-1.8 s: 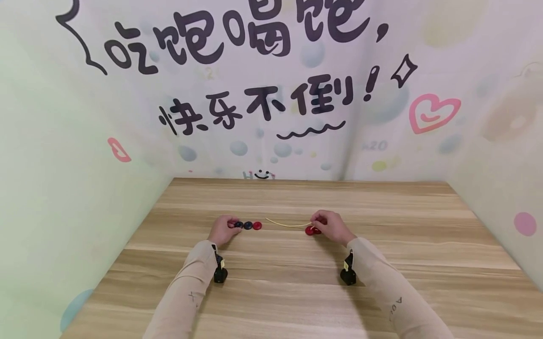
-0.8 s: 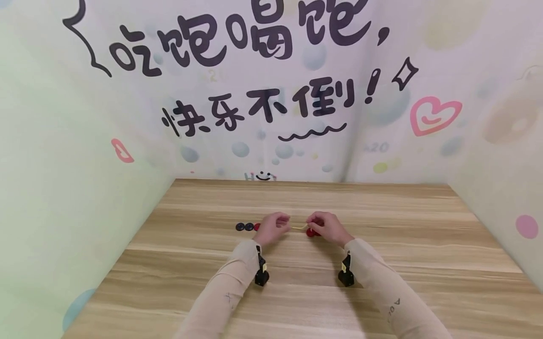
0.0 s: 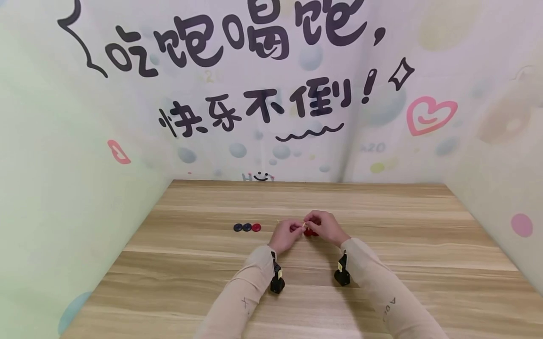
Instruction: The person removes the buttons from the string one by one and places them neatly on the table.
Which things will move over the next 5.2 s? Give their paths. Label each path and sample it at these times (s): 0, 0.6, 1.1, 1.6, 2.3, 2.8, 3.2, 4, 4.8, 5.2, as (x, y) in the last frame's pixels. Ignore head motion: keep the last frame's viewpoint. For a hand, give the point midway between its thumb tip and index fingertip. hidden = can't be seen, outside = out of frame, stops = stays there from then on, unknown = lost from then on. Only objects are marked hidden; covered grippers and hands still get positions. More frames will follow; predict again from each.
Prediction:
right hand: (304, 223) (304, 224) (303, 224) (307, 228) (305, 234) (305, 234) (304, 238) (306, 239) (305, 232) (305, 228)

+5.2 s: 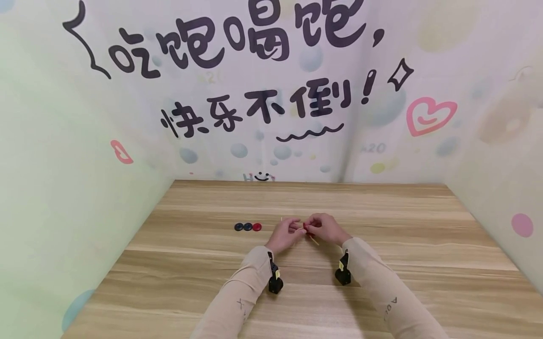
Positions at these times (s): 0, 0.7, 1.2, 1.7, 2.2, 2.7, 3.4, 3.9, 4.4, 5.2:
red button: (305, 227) (303, 225) (281, 219) (260, 216) (246, 217) (232, 222) (229, 226) stops
left hand: (302, 225) (303, 224) (283, 218) (263, 217) (250, 218) (235, 221) (232, 225) (233, 225) (251, 219) (306, 226)
right hand: (305, 227) (307, 228) (314, 230) (318, 229) (322, 229) (323, 229) (323, 229) (323, 229) (321, 228) (313, 227)

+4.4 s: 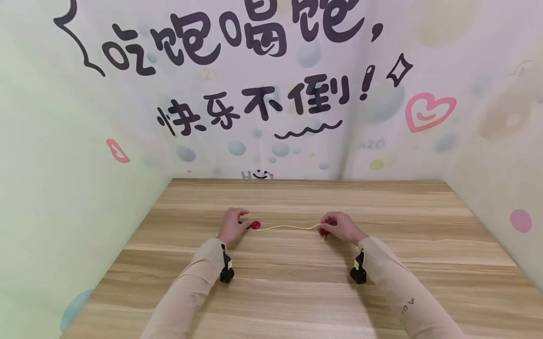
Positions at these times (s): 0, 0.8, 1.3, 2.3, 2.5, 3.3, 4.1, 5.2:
yellow string: (293, 227) (304, 224) (305, 226) (302, 237) (303, 236) (302, 232) (301, 239) (300, 222)
red button: (323, 232) (315, 233) (313, 234) (311, 232) (311, 231) (310, 223) (309, 222) (287, 220)
left hand: (250, 217) (305, 224) (309, 227) (308, 226) (307, 226) (307, 219) (303, 222) (288, 220)
right hand: (320, 226) (311, 225) (309, 227) (307, 224) (307, 224) (308, 228) (308, 223) (316, 224)

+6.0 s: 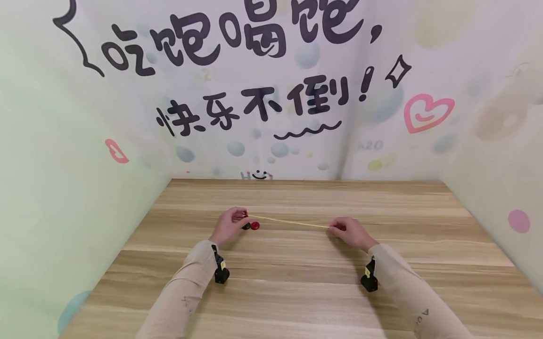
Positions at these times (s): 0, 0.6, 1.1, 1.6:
yellow string: (290, 222) (302, 230) (308, 229) (308, 229)
red button: (245, 215) (228, 218) (218, 224) (218, 225)
left hand: (248, 215) (231, 218) (220, 224) (221, 225)
right hand: (328, 230) (341, 230) (348, 230) (349, 229)

